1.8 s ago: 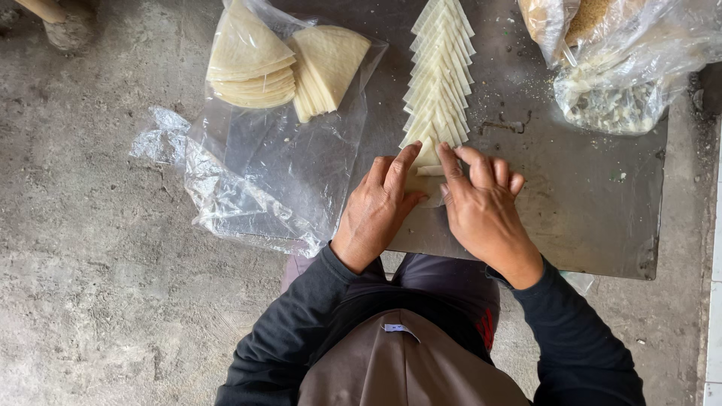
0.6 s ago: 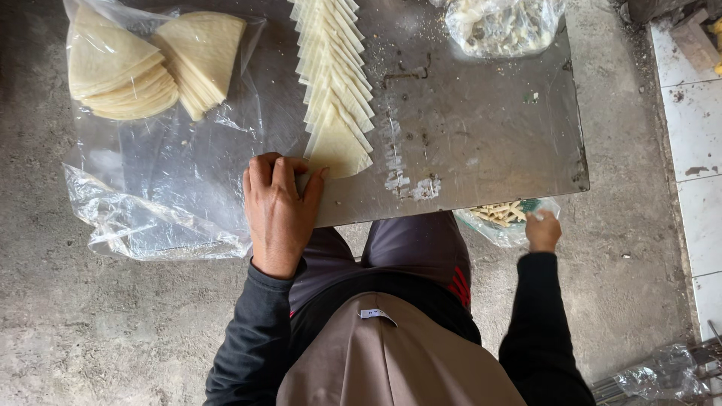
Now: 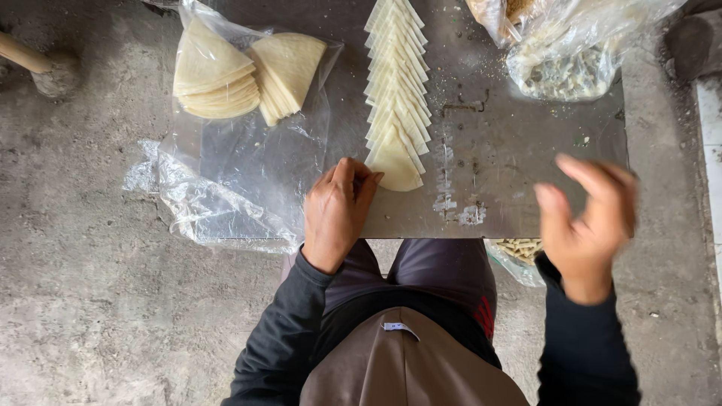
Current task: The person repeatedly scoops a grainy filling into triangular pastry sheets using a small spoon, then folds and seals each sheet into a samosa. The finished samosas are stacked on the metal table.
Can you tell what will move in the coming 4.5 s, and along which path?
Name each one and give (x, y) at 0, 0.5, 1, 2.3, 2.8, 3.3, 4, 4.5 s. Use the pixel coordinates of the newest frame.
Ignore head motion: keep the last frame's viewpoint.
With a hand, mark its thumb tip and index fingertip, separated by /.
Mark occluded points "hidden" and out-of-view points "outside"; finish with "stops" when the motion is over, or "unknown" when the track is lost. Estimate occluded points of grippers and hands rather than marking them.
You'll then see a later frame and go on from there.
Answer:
small white spoon: (513, 32) hidden hidden (526, 7) (528, 12) (498, 91) (412, 169) (421, 166)
left hand: (377, 176)/(360, 176) (380, 170)/(362, 161) (380, 170)/(363, 162) stops
right hand: (551, 187)/(572, 172) (519, 24)/(523, 20) (524, 16)/(521, 20) (543, 8)/(538, 10) (541, 13)/(541, 12) (527, 108)/(529, 98) (444, 171)/(443, 164) (450, 166)/(448, 161)

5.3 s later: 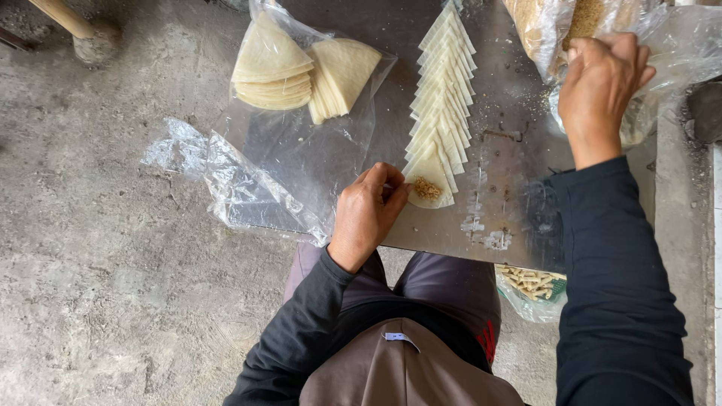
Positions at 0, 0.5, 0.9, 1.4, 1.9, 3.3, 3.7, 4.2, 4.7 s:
triangular pastry sheet: (429, 185) (427, 186) (427, 184) (428, 181) (428, 180) (428, 178) (428, 178) (425, 171) (426, 165)
small white spoon: (515, 117) (562, 67) stops
left hand: (408, 186)/(395, 181) (403, 189)/(398, 182) (409, 193)/(407, 185) (420, 194)/(416, 182) (418, 215)/(422, 190) (421, 194)/(421, 178) (413, 180)/(409, 176) (418, 175)/(408, 167) (419, 167)/(410, 162)
right hand: (582, 47)/(579, 41) (450, 211)/(451, 196) (450, 201)/(448, 186) (436, 199)/(438, 184) (435, 217)/(435, 197) (433, 200)/(434, 188) (431, 194)/(436, 176) (432, 183)/(431, 170) (432, 180)/(434, 169)

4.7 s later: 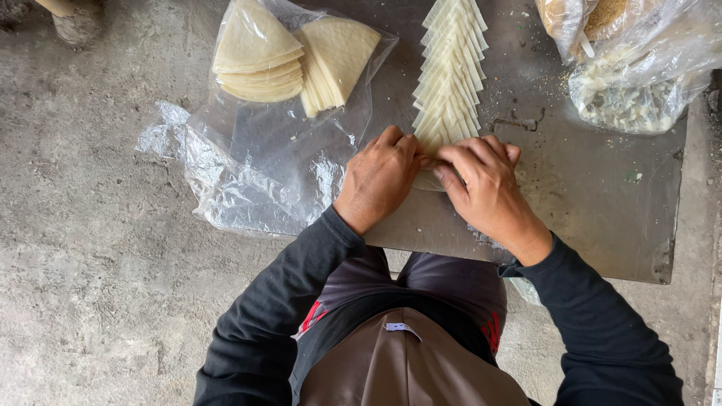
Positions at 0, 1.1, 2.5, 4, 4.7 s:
triangular pastry sheet: (430, 157) (443, 128) hidden hidden hidden
left hand: (423, 157)/(414, 150) (429, 167)/(419, 116) (385, 172)/(373, 164) (419, 162)/(408, 135) (417, 169)/(401, 150)
right hand: (437, 171)/(439, 159) (453, 144)/(455, 96) (595, 262)/(611, 263) (434, 189)/(434, 175) (569, 38)/(578, 36)

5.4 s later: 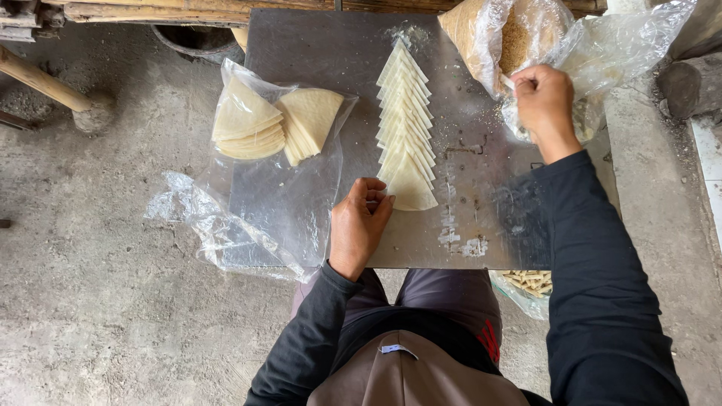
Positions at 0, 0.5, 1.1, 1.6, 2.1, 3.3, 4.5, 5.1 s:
small white spoon: (507, 81) (522, 101) (419, 193) (435, 183) (523, 59) (503, 84) stops
left hand: (391, 196)/(379, 186) (396, 198)/(385, 185) (391, 198)/(381, 185) (393, 197)/(381, 187) (391, 198)/(383, 193) (404, 204)/(404, 193) (408, 194)/(405, 186) (409, 200)/(402, 191)
right hand: (517, 73)/(509, 72) (548, 109)/(543, 103) (449, 197)/(438, 187) (469, 193)/(466, 182) (556, 71)/(542, 56) (424, 208)/(422, 197) (427, 199)/(427, 190) (421, 201)/(420, 193)

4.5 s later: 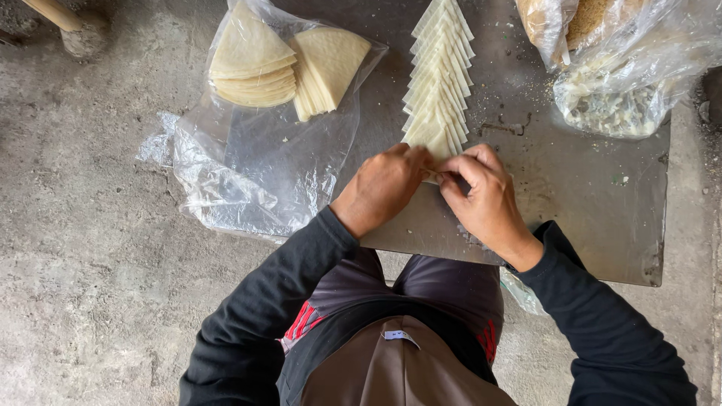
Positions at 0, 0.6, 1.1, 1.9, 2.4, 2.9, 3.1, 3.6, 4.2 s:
triangular pastry sheet: (432, 168) (427, 170) (429, 165) (432, 159) (433, 182) (434, 183) (432, 183) (426, 163) hidden
left hand: (424, 171)/(423, 161) (425, 177)/(418, 166) (426, 173)/(419, 161) (428, 160)/(416, 149) (419, 150)/(419, 142) (424, 193)/(420, 182) (426, 193)/(415, 182) (415, 158)/(411, 154) (412, 160)/(407, 153)
right hand: (445, 179)/(446, 168) (438, 180)/(438, 171) (435, 177)/(439, 170) (442, 169)/(442, 161) (442, 190)/(441, 184) (438, 197)/(441, 184) (438, 200)/(440, 187) (421, 176)/(442, 120) (445, 143)/(446, 135)

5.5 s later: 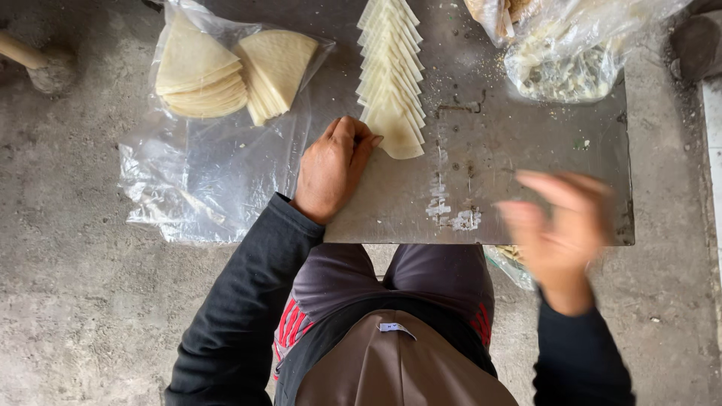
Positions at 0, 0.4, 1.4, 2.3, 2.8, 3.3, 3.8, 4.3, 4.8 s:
triangular pastry sheet: (396, 134) (397, 121) (395, 153) (402, 158) stops
small white spoon: (507, 25) (507, 25) (507, 25) (530, 10) (539, 5) (432, 151) (415, 156) (500, 93) (517, 29)
left hand: (376, 140)/(359, 139) (382, 127)/(368, 125) (381, 159)/(369, 131) (383, 166)/(373, 139) (383, 163)/(373, 137) (383, 166)/(369, 146) (381, 164)/(373, 144) (383, 164)/(374, 149) (382, 167)/(373, 153)
right hand: (508, 199)/(534, 177) (413, 127)/(413, 120) (404, 179)/(406, 157) (532, 19)/(531, 18) (561, 22)/(554, 12) (460, 155)/(454, 150) (447, 166)/(436, 154) (538, 112)/(535, 112) (534, 54)/(528, 30)

